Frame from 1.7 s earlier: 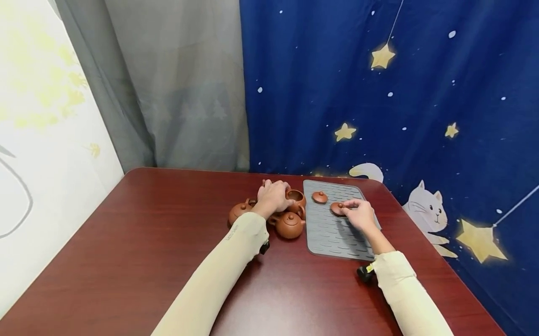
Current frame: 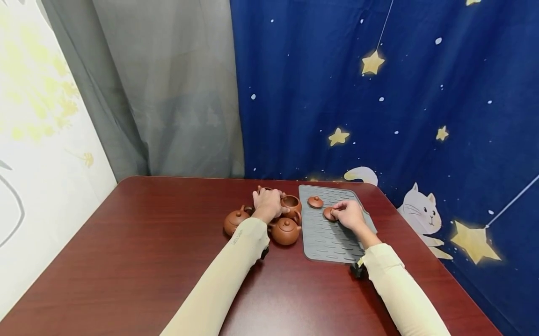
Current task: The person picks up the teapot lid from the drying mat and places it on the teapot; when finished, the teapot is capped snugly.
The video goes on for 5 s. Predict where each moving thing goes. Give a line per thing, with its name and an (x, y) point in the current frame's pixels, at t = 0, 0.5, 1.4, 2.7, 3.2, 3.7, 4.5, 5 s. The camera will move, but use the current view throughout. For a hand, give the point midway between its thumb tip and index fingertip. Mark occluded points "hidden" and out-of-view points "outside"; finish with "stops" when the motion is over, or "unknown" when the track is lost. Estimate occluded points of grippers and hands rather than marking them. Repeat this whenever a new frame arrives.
reddish-brown clay teapot lid: (330, 214) (321, 208) (291, 200) stops
left hand: (282, 203) (282, 204) (282, 204) (280, 205) (281, 205) (277, 199) (259, 193) (260, 195)
right hand: (328, 210) (319, 205) (289, 196) (287, 198) (303, 197) (310, 195) (311, 200) (311, 200)

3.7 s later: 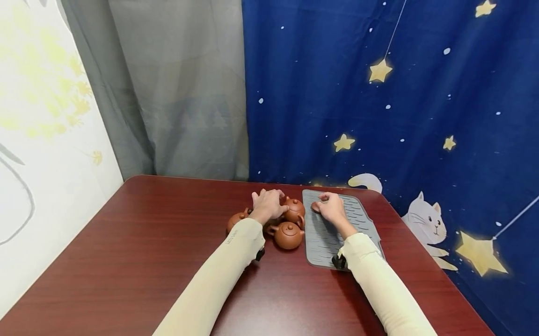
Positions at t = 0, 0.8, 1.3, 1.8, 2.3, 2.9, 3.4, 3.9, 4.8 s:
reddish-brown clay teapot lid: (318, 206) (318, 208) (318, 208) (317, 206) (305, 194) (290, 188) (278, 190) (271, 193) (268, 195)
left hand: (281, 202) (264, 196) stops
right hand: (314, 200) (315, 205) (315, 204) (315, 202) (303, 190) (288, 185) (275, 187) (268, 190) (266, 193)

